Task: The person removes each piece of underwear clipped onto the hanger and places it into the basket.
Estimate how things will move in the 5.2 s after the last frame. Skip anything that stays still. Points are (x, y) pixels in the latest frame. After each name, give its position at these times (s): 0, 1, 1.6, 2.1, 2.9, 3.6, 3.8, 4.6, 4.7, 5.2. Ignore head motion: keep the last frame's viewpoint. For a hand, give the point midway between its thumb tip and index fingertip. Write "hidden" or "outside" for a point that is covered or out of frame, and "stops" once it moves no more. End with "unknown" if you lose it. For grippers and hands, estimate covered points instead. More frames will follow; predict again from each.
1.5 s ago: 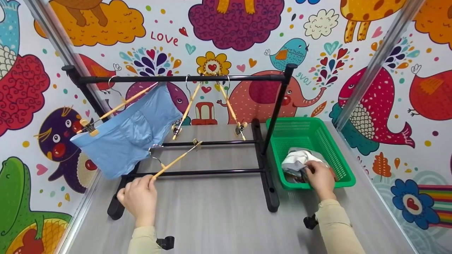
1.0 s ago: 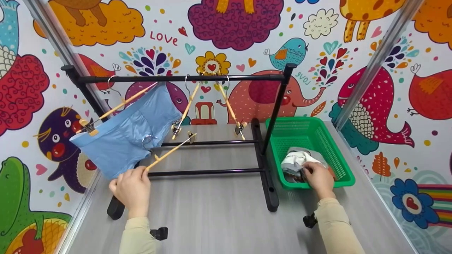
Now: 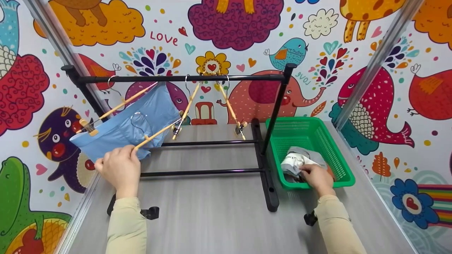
wooden clip hanger: (148, 140) (145, 122) (147, 113) (150, 106) (157, 100) stops
left hand: (133, 151) (129, 131) (131, 122) (133, 114) (141, 109) (145, 112) (146, 113) (150, 111) (148, 109) (123, 108)
right hand: (300, 173) (304, 169) (306, 168) (305, 169) (287, 168) (274, 171) (269, 169) (249, 172) (248, 173) (239, 179)

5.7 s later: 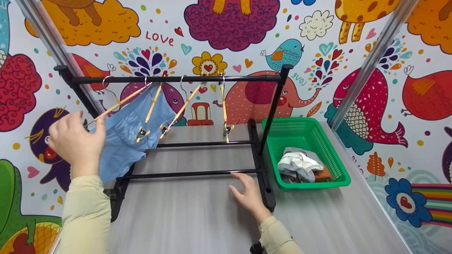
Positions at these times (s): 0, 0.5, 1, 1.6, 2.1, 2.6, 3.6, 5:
wooden clip hanger: (119, 104) (119, 104) (119, 105) (118, 105) (120, 104) (116, 105) (144, 141) (204, 169)
blue boxer briefs: (126, 134) (126, 134) (127, 133) (126, 135) (131, 136) (130, 135) (156, 157) (200, 176)
left hand: (90, 117) (88, 121) (88, 127) (91, 132) (89, 131) (85, 136) (115, 163) (170, 178)
right hand: (230, 183) (228, 185) (225, 187) (225, 185) (224, 174) (227, 167) (233, 159) (241, 161)

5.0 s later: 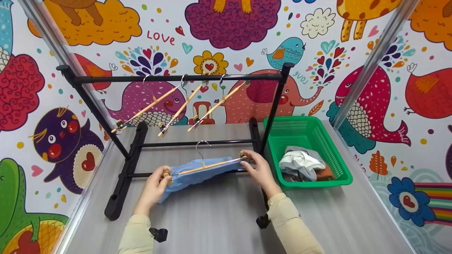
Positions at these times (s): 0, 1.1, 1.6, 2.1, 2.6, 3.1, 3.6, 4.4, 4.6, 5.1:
wooden clip hanger: (205, 167) (228, 158) (230, 157) (230, 163) (231, 164) (231, 159) stops
blue boxer briefs: (201, 175) (225, 172) (229, 175) (229, 181) (230, 182) (230, 180) (230, 179) (230, 180) (230, 182) (226, 187)
left hand: (171, 177) (191, 164) (194, 163) (195, 167) (196, 169) (197, 164) stops
right hand: (242, 160) (270, 148) (273, 148) (271, 155) (269, 157) (269, 154) stops

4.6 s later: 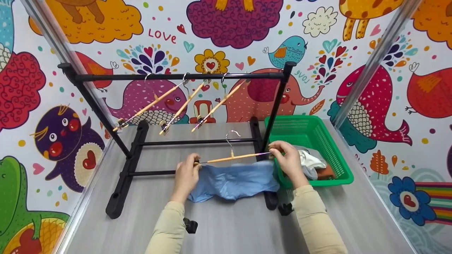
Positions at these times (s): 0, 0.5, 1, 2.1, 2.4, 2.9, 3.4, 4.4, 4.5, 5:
wooden clip hanger: (232, 157) (234, 158) (234, 158) (237, 162) (237, 162) (238, 163) (239, 163) stops
right hand: (270, 151) (271, 151) (271, 150) (248, 161) (245, 163) (246, 166) (247, 165) stops

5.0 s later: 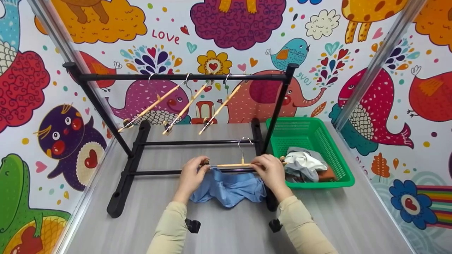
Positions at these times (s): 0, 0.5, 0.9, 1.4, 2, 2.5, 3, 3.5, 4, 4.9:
left hand: (209, 165) (209, 166) (209, 165) (210, 165) (210, 164) (210, 164) (210, 164) (210, 163) (216, 163) (223, 171)

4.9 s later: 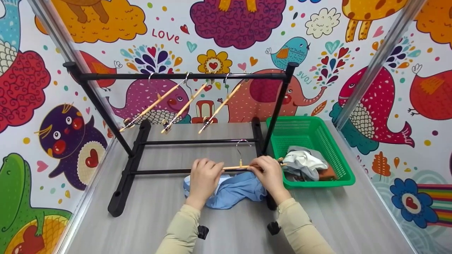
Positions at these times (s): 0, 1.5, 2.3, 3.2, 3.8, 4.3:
wooden clip hanger: (241, 167) (233, 166) (218, 163) (215, 168) stops
left hand: (224, 170) (215, 172) (201, 172) (198, 176) stops
right hand: (249, 170) (244, 170) (236, 181) (229, 194) (223, 196) (223, 197)

